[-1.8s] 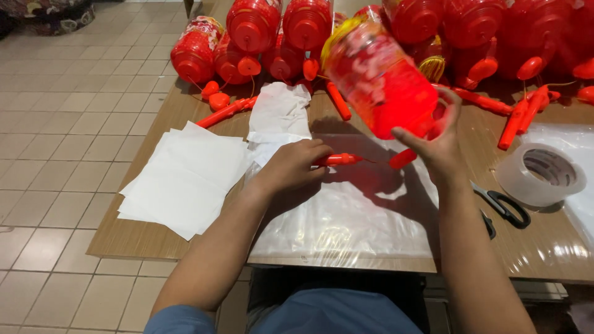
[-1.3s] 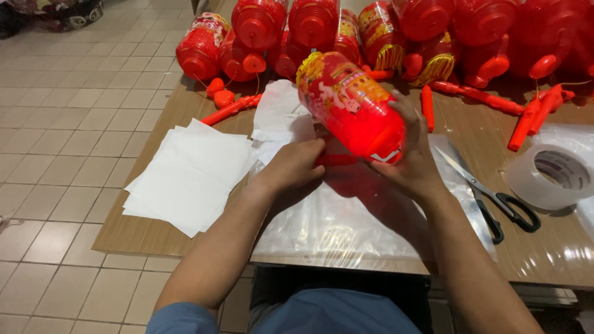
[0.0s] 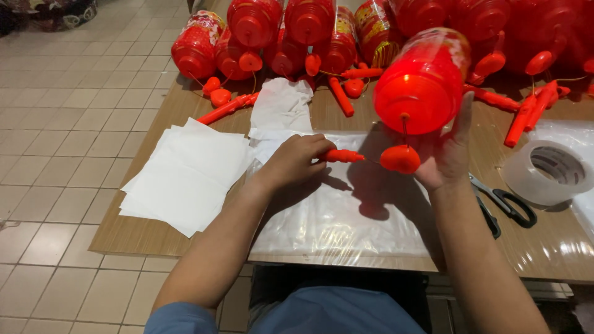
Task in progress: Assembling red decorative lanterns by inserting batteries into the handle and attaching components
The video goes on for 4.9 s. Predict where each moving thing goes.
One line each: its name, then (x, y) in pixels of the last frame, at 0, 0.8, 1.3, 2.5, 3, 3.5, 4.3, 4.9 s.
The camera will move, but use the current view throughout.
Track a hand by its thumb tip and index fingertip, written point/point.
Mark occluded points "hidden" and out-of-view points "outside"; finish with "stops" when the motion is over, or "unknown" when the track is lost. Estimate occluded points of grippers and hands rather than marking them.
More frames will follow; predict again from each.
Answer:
red decorative lantern: (422, 82) (442, 93) (446, 92) (441, 90) (403, 108) (405, 105) (424, 106) (424, 106)
red lantern handle tube: (329, 155) (304, 130) (308, 128) (306, 132) (313, 139) (316, 143) (341, 161) (344, 158)
red handle cap: (353, 156) (313, 90) (315, 88) (314, 92) (335, 115) (340, 120) (363, 152) (367, 150)
left hand: (324, 163)/(333, 152) (307, 121)/(315, 111) (306, 121)/(318, 108) (308, 113)/(323, 112) (324, 144)/(328, 136) (328, 149)/(330, 137) (346, 173)/(340, 163) (347, 173)/(346, 147)
right hand: (476, 87)/(418, 79) (453, 88)/(425, 91) (457, 88)/(427, 90) (449, 86)/(423, 93) (406, 95)/(419, 109) (417, 99)/(434, 113) (357, 133)/(358, 162) (364, 131)/(369, 164)

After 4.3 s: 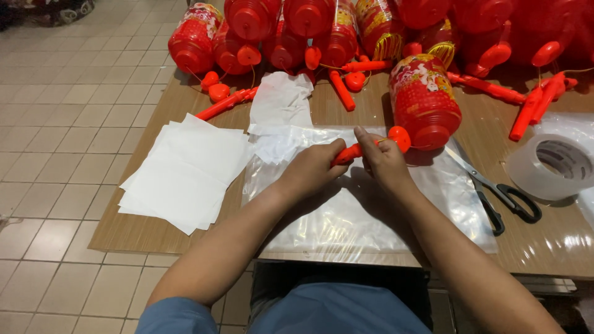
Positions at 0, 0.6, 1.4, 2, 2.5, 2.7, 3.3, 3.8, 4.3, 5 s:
red lantern handle tube: (342, 157) (344, 154) (349, 155) (330, 173) (347, 158) (331, 174) (349, 157) (353, 153) (328, 172) (348, 156)
left hand: (346, 169)/(340, 159) (347, 169)/(346, 143) (362, 169)/(359, 144) (355, 161)/(356, 166) (362, 163)/(355, 155) (356, 159)/(357, 165) (359, 163)/(357, 160) (355, 168)/(354, 143) (352, 158)/(360, 167) (359, 159)/(355, 154)
right hand: (358, 128)/(359, 157) (364, 126)/(370, 159) (371, 124)/(376, 160) (362, 129)/(369, 163) (362, 132)/(368, 159) (355, 137)/(363, 163) (365, 130)/(372, 161) (363, 132)/(366, 159) (355, 133)/(361, 163) (362, 131)/(367, 159)

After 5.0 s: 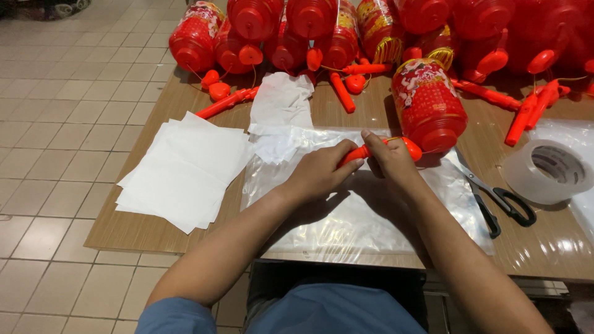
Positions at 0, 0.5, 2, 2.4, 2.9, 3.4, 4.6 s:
red lantern handle tube: (349, 158) (354, 154) (334, 141) (333, 142) (323, 137) (319, 132) (298, 111)
red handle cap: (367, 149) (367, 147) (368, 168) (372, 172) (360, 173) (361, 180) (361, 180)
blue AA battery: hidden hidden (353, 139) (355, 141) (355, 143) (356, 145) (373, 134)
left hand: (360, 160)/(356, 156) (358, 170)/(354, 149) (337, 152)/(343, 134) (335, 151)/(342, 135) (336, 150)/(347, 137) (329, 139)/(338, 133) (315, 116)/(311, 95)
right hand: (363, 133)/(368, 161) (365, 131)/(370, 160) (358, 153)/(375, 182) (361, 147)/(375, 196) (366, 133)/(355, 149) (364, 136)/(358, 141) (371, 139)/(371, 126)

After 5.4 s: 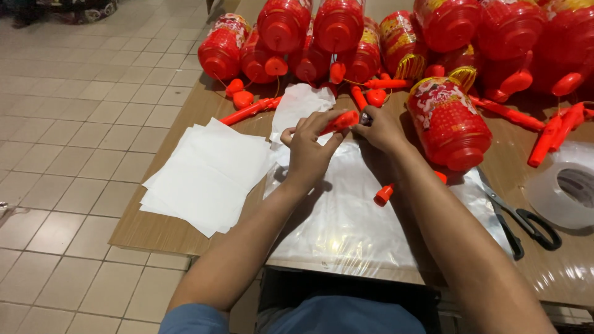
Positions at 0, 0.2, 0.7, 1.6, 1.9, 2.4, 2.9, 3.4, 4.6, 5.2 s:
red lantern handle tube: (334, 123) (335, 123) (336, 126) (337, 127) (339, 128) (353, 141) (359, 163) (357, 165) (356, 169) (364, 170)
red handle cap: (383, 195) (383, 195) (383, 195) (383, 195) (383, 195) (384, 190) (389, 165) (384, 166) (383, 170) (386, 170)
blue AA battery: (384, 121) (380, 114) (396, 115) (374, 124) (376, 126) stops
left hand: (347, 133)/(347, 111) (348, 133)/(347, 111) (350, 134)/(347, 113) (350, 136)/(348, 113) (352, 137)/(350, 114) (366, 149)/(359, 131) (360, 171)/(366, 157) (360, 174)/(364, 159) (366, 174)/(369, 167) (368, 181)/(378, 165)
right hand: (352, 128)/(361, 120) (358, 120)/(369, 106) (392, 123)/(392, 99) (370, 130)/(376, 107) (378, 133)/(383, 109) (388, 204)/(378, 186) (385, 176)/(382, 159) (383, 175)/(382, 159) (381, 180)/(380, 164) (381, 178)/(379, 168)

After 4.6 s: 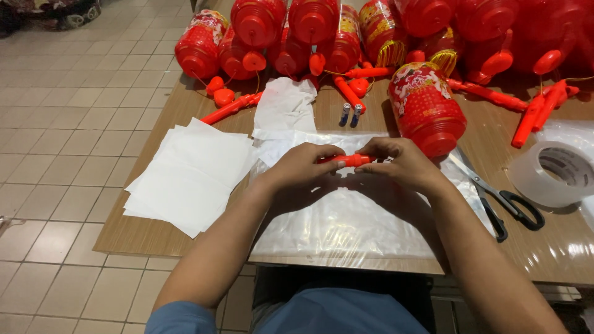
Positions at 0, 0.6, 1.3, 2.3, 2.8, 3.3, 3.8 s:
red lantern handle tube: (334, 161) (342, 161) (341, 148) stops
red handle cap: (360, 161) (364, 161) (368, 152) stops
left hand: (343, 166)/(348, 158) (346, 173)/(355, 156) (330, 153)/(334, 142) (336, 154)/(337, 134) stops
right hand: (359, 171)/(358, 155) (360, 169)/(357, 158) (364, 162)/(361, 154) (364, 160)/(361, 149) (364, 158)/(362, 149) (365, 160)/(360, 154) (361, 163)/(355, 162)

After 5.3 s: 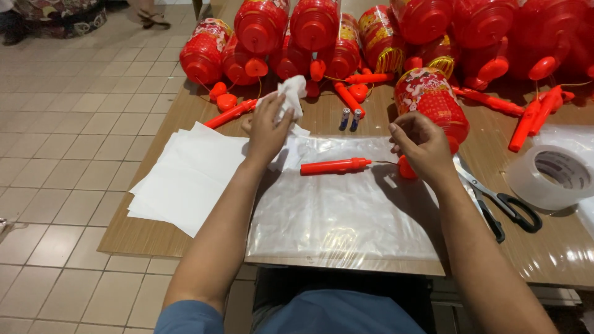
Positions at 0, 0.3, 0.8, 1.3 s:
crumpled white tissue: (290, 96) (309, 89) (341, 149) (343, 177)
left hand: (291, 110)/(284, 98) (294, 109)/(300, 101) (343, 146)/(343, 135) (347, 172)/(344, 167)
right hand: (391, 127)/(392, 125) (383, 130)/(384, 118) (365, 143)/(356, 129) (353, 179)/(356, 163)

